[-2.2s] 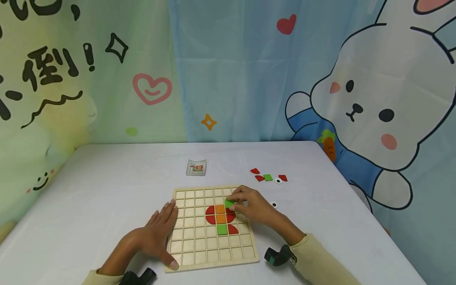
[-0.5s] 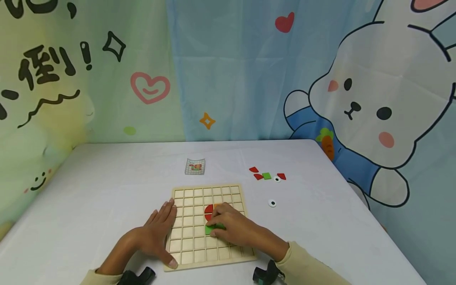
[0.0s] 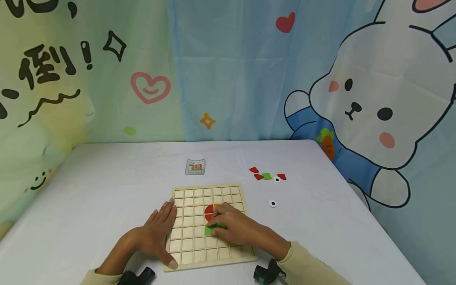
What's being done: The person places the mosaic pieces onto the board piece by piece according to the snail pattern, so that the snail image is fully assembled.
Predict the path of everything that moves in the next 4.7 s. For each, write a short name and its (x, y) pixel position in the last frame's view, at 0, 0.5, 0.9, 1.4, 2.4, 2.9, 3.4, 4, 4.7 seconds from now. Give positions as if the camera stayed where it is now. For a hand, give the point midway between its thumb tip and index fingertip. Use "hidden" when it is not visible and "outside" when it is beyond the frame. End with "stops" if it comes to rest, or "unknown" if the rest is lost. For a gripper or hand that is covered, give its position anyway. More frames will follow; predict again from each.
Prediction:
red quarter-circle mosaic tile: (281, 177) (281, 177) (281, 177) (282, 176) (282, 176) (283, 175) (283, 175) (270, 180) (252, 187)
right hand: (215, 226) (223, 211) (239, 196) (268, 176) (286, 174) (287, 175) (286, 175) (273, 179) (255, 187)

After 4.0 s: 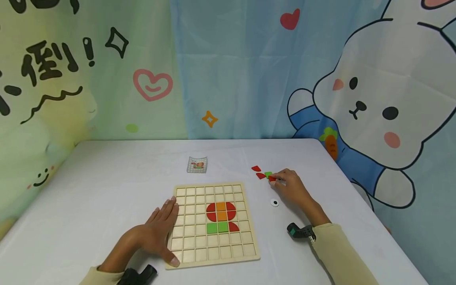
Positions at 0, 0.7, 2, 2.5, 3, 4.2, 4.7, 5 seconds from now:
red quarter-circle mosaic tile: (272, 179) (254, 186) (213, 216) (204, 221) (201, 228) stops
right hand: (275, 178) (258, 186) (220, 214) (209, 221) (206, 227) (208, 227) (214, 212) (224, 197)

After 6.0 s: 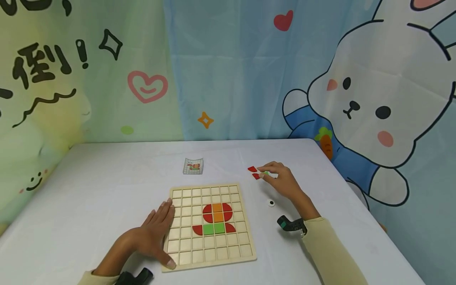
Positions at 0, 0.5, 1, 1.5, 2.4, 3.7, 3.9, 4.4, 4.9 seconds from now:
green square mosaic tile: (266, 173) (266, 173) (265, 176) (265, 176) (265, 177) (235, 186) (228, 190) (215, 206) (204, 212)
right hand: (264, 171) (272, 173) (271, 174) (269, 174) (270, 174) (239, 185) (232, 189) (218, 202) (208, 209)

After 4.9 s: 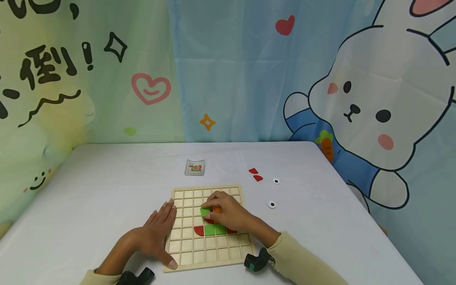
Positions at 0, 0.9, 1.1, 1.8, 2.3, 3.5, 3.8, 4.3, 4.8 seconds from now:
green square mosaic tile: (205, 213) (198, 221) stops
right hand: (210, 210) (203, 219) (203, 219) (210, 209) (227, 199) (261, 178) (261, 178) (262, 180) (257, 178)

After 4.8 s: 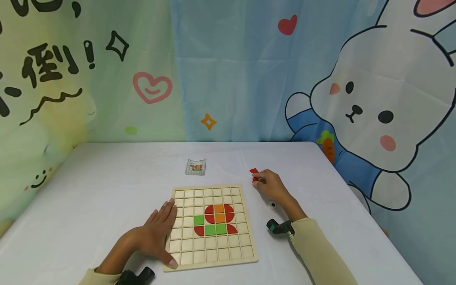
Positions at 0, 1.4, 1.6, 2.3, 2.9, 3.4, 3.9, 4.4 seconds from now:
red quarter-circle mosaic tile: (255, 180) (218, 193) (215, 195) (198, 208) stops
right hand: (258, 178) (222, 191) (219, 193) (202, 206) (200, 208) (202, 207) (215, 190) (234, 178)

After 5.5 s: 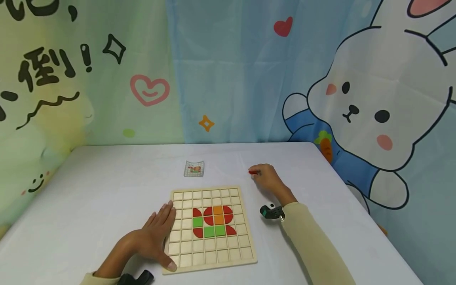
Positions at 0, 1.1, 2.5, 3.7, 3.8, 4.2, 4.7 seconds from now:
red quarter-circle mosaic tile: (253, 172) (250, 174) (217, 190) (189, 211) (188, 213) stops
right hand: (255, 172) (254, 171) (223, 187) (197, 204) (195, 206) (194, 209) (194, 210)

